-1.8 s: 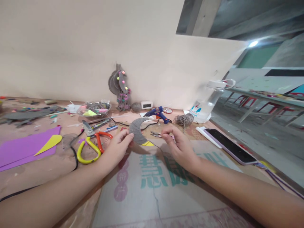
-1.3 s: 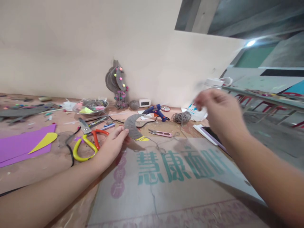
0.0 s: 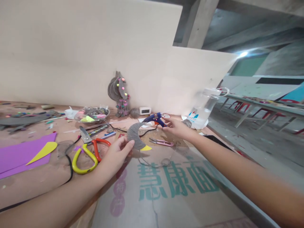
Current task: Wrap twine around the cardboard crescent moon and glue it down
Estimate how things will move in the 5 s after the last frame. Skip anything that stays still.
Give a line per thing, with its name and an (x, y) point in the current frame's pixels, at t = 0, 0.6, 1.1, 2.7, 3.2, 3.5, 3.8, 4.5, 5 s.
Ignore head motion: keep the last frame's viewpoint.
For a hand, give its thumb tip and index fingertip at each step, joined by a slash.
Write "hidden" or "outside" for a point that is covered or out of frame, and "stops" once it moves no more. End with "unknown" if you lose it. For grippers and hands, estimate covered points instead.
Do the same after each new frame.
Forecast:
blue hot glue gun: (156, 118) (166, 114) (171, 150) (165, 155) (166, 154) (167, 153) (168, 153) (181, 127) (156, 115)
right hand: (163, 127)/(162, 121) (164, 120)/(162, 122) (165, 157)/(166, 156) (159, 161)/(164, 161) (160, 159)/(165, 160) unknown

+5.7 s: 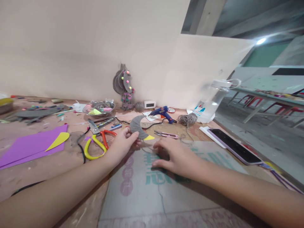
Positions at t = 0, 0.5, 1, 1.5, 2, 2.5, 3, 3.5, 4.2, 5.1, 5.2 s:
twine-wrapped yellow crescent moon: (136, 126) (137, 133) (143, 139) (143, 140) (143, 138) (144, 140) stops
gray twine strand: (149, 150) (151, 151) (154, 142) (155, 142) (162, 141) (162, 143) (160, 143) (164, 137) (162, 150) stops
left hand: (142, 132)/(139, 133) (143, 138)/(141, 125) (152, 152)/(149, 138) (151, 151)/(149, 138) (150, 148)/(149, 137) (151, 149)/(149, 138) (150, 152)/(150, 141) (153, 154)/(150, 140) (150, 151)/(150, 139) (152, 151)/(151, 140) (152, 151)/(150, 140)
right hand: (155, 162)/(157, 151) (156, 152)/(155, 157) (159, 139)/(156, 141) (160, 137)/(158, 141) (165, 136)/(165, 142) (164, 139)/(165, 144) (162, 138)/(163, 143) (167, 132)/(166, 133) (165, 152)/(162, 151) stops

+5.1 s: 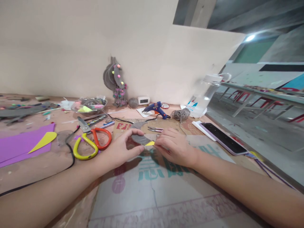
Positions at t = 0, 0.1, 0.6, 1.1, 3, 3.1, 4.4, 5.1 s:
twine-wrapped yellow crescent moon: (138, 136) (138, 137) (137, 137) (135, 131) (130, 130) (130, 127) stops
gray twine strand: (154, 144) (154, 145) (154, 145) (153, 145) (145, 155) (149, 148) (149, 154) (149, 154)
left hand: (144, 146)/(143, 136) (145, 147)/(143, 136) (142, 146)/(142, 137) (135, 133)/(140, 134) (135, 130)/(135, 132) (135, 129)/(135, 132) (138, 131)/(137, 134) (139, 133)/(136, 136)
right hand: (157, 145)/(156, 146) (156, 146)/(156, 146) (156, 146)/(155, 146) (155, 143)/(155, 138) (150, 155)/(153, 154) (154, 138)/(154, 140) (154, 132)/(152, 133) (153, 138)/(153, 139)

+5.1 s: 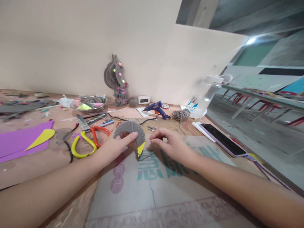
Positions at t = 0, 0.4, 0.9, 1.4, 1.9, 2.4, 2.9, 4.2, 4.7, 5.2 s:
blue hot glue gun: (156, 108) (156, 108) (156, 108) (156, 108) (156, 108) (156, 108) (156, 108) (161, 104) (174, 133) (167, 146)
pink thread snips: (153, 129) (159, 130) (162, 119) (153, 139) (151, 141) (151, 142) (153, 132) stops
right hand: (153, 137)/(153, 139) (164, 125)/(161, 120) (167, 121)/(161, 120) (154, 142)/(151, 136) (152, 142)/(150, 138) (153, 143)/(150, 139) (157, 133)/(153, 127) (159, 110)/(160, 113) (164, 140)/(165, 140) (160, 155)/(165, 153)

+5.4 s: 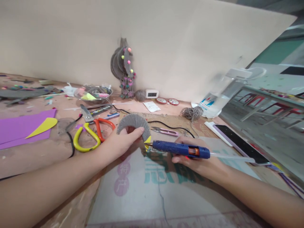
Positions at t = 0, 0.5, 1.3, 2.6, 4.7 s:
blue hot glue gun: (181, 149) (180, 149) (181, 150) (184, 146) (163, 102)
right hand: (171, 158)/(176, 156) (170, 158)/(176, 155) (170, 158)/(177, 156) (172, 151)/(177, 151) (163, 108)/(167, 107)

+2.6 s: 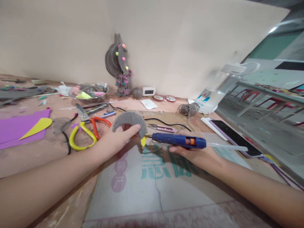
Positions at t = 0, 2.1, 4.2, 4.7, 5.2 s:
blue hot glue gun: (179, 141) (160, 99) (164, 99) stops
gray twine strand: (154, 152) (154, 152) hidden (177, 131) (175, 133)
right hand: (168, 146)/(173, 146) (160, 105)/(164, 103) unknown

